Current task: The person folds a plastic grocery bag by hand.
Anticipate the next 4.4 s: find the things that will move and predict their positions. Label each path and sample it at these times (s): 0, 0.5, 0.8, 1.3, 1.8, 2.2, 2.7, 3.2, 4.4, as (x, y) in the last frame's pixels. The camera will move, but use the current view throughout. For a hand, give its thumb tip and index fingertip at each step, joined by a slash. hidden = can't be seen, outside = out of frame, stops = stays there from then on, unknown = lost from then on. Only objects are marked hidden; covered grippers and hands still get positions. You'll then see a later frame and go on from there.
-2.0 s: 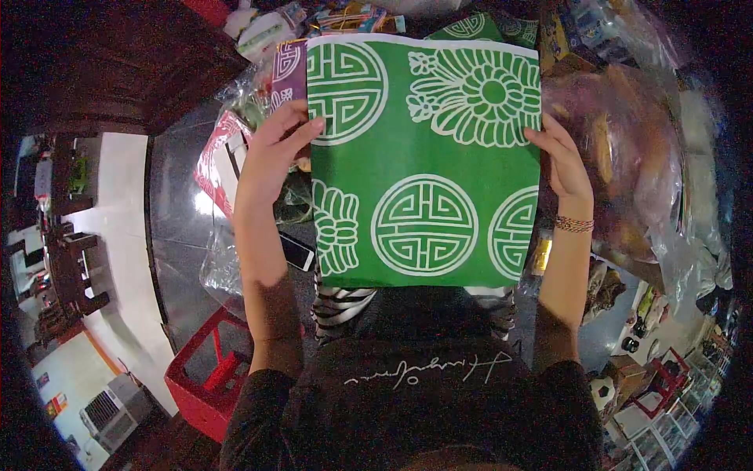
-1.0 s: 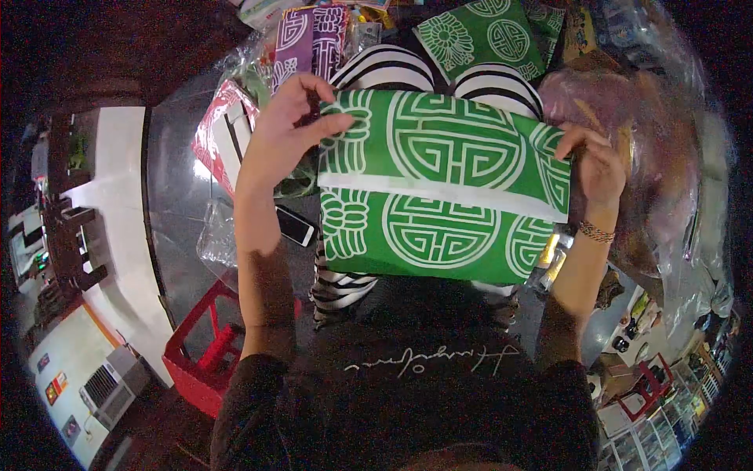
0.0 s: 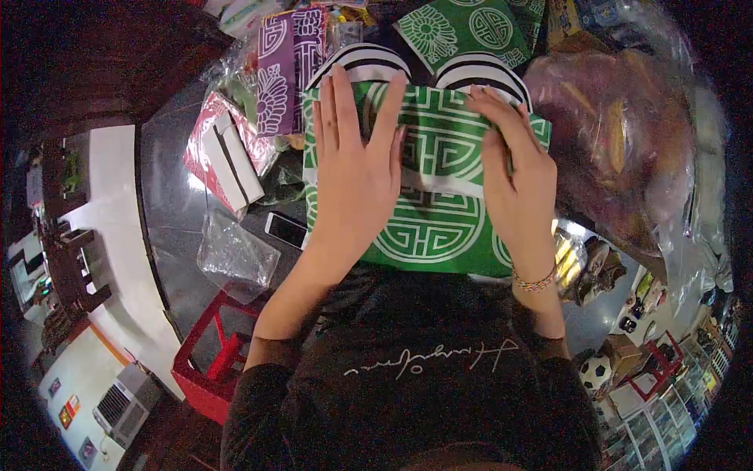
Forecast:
green sheet with white patterns: (428, 180) (419, 177) (426, 182) (429, 189) (424, 183) (441, 185) (456, 187) (416, 180) (399, 168)
left hand: (397, 131)/(397, 79) (360, 133)/(364, 92) (356, 130)/(354, 85) (447, 97)/(438, 86) (364, 86)/(363, 80) (287, 95)/(288, 89) (408, 96)/(402, 84) (353, 98)/(350, 96) (257, 99)/(254, 81)
right hand: (484, 140)/(474, 99) (482, 142)/(478, 98) (537, 145)/(533, 111) (498, 116)/(496, 85) (477, 101)/(481, 97) (551, 112)/(553, 107) (564, 105)/(564, 97) (516, 99)/(515, 92) (517, 118)/(508, 76)

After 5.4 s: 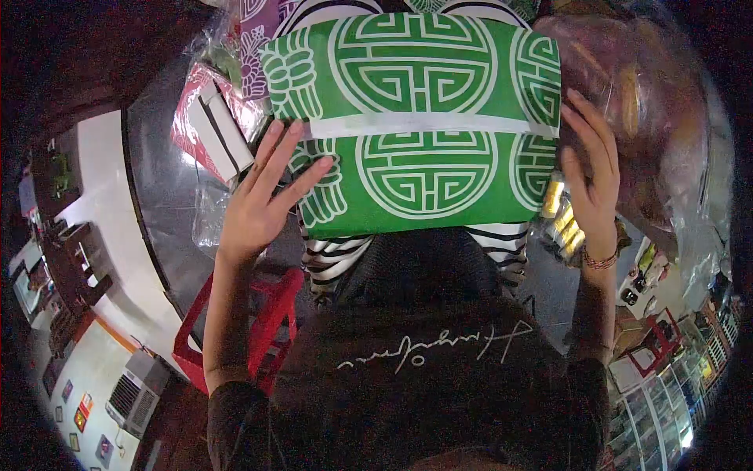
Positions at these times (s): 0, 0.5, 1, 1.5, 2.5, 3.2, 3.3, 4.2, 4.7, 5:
green sheet with white patterns: (416, 124) (406, 122) (406, 122) (416, 122) (409, 117) (433, 117) (440, 115) (449, 126) (449, 120) (459, 121)
left hand: (292, 184)/(324, 157) (296, 189)/(322, 156) (290, 187)/(323, 159) (297, 189)/(329, 163) (336, 44)/outside (368, 28)/outside (363, 28)/(378, 1) (364, 30)/(374, 14) (357, 27)/(371, 14) (347, 29)/(363, 17)
right hand: (572, 148)/(560, 109) (546, 132)/(532, 108) (555, 145)/(531, 127) (394, 114)/(359, 64) (391, 54)/(370, 8) (495, 31)/outside (534, 40)/(529, 16) (549, 54)/(544, 42) (569, 70)/(562, 56) (576, 88)/(567, 56)

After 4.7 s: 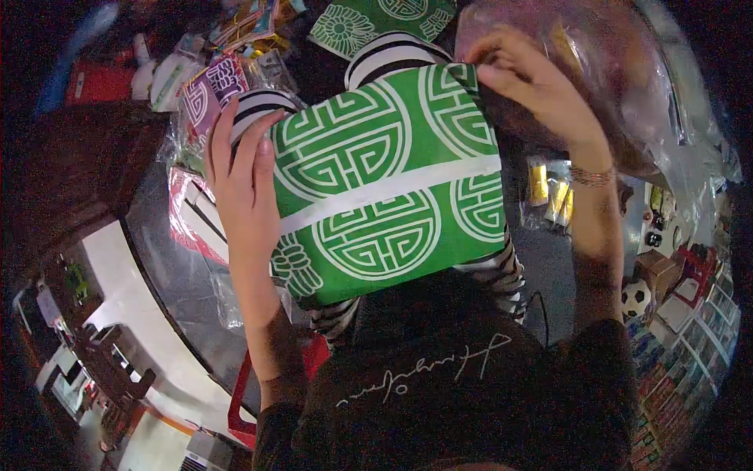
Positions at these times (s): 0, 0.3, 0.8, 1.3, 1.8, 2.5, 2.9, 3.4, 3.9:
right hand: (476, 76)/(466, 62) (486, 94)/(467, 63) (460, 79)/(446, 56) (463, 105)/(452, 88) (484, 136)/(477, 118) (499, 128)/(496, 112) (503, 156)/(502, 124) (470, 145)/(496, 116) (474, 143)/(493, 121)

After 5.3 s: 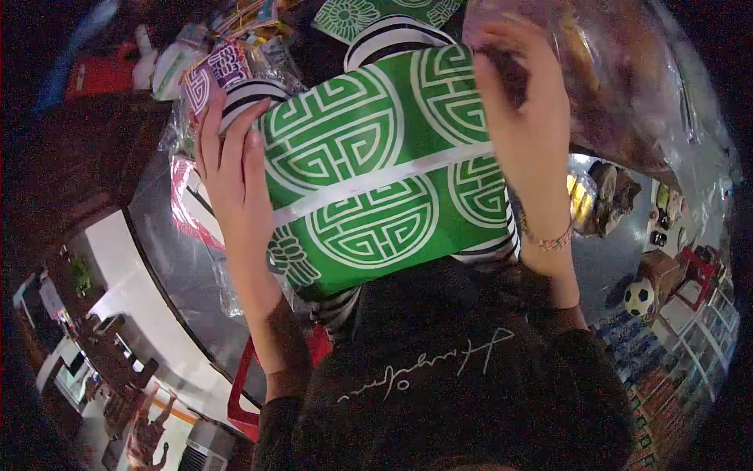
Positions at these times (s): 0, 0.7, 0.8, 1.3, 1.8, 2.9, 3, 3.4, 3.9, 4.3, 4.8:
green sheet with white patterns: (374, 178) (357, 182) (356, 183) (349, 183) (340, 184) (347, 178) stops
white and gray folded paper piece: hidden hidden hidden (211, 202) (211, 204) (136, 286) (129, 298) (104, 359) (127, 284) (163, 251) (194, 264)
left hand: (253, 132)/(261, 108) (241, 150)/(229, 117) (235, 172)/(224, 149) (242, 216)/(214, 225) (252, 210)/(219, 219) (148, 304)/(143, 290) (142, 314)/(135, 300) (127, 336)/(117, 325) (141, 305)/(135, 293) (158, 273)/(157, 263) (194, 273)/(193, 274)
right hand: (479, 57)/(488, 24) (452, 56)/(431, 27) (452, 58)/(431, 31) (448, 46)/(431, 26) (434, 40)/(416, 22) (440, 44)/(420, 21) unknown

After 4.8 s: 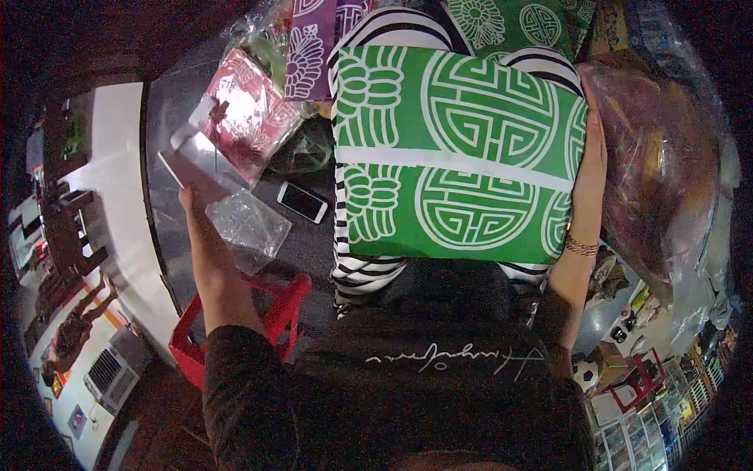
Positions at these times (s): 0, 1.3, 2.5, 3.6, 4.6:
green sheet with white patterns: (456, 158) (472, 173) (488, 172) (489, 129) (479, 105)
white and gray folded paper piece: (198, 167) (272, 193) stops
left hand: (193, 177)/(191, 177) (339, 197)/(396, 197) (375, 228)/(389, 200) (365, 181)/(380, 166) (369, 120)/(347, 99)
right hand: (597, 111)/(580, 83) (577, 220)/(560, 204) (582, 231)/(575, 207) (597, 202)/(592, 189) (595, 174)/(610, 158)

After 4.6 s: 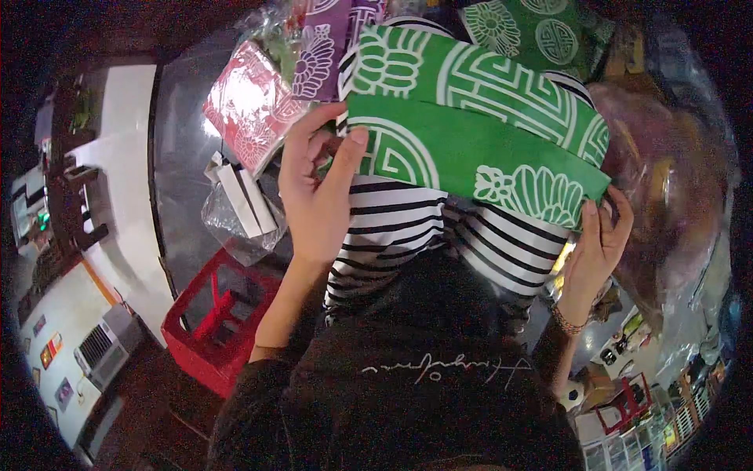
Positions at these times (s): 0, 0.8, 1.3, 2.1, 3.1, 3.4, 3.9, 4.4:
green sheet with white patterns: (475, 125) (493, 133) (481, 130) (486, 131) (498, 134) (500, 138) (499, 139) (503, 68)
left hand: (361, 134)/(342, 110) (356, 132)/(341, 115) (369, 153)/(410, 128) (436, 180)/(477, 150) (426, 181)/(461, 153) (428, 183)/(462, 156) (420, 187)/(469, 154) (409, 76)/(441, 49)
right hand: (591, 202)/(609, 187) (580, 206)/(595, 194) (579, 210)/(576, 192) (515, 221)/(502, 177) (528, 242)/(519, 208) (550, 250)/(546, 226) (487, 218)/(482, 192) (536, 135)/(531, 105)

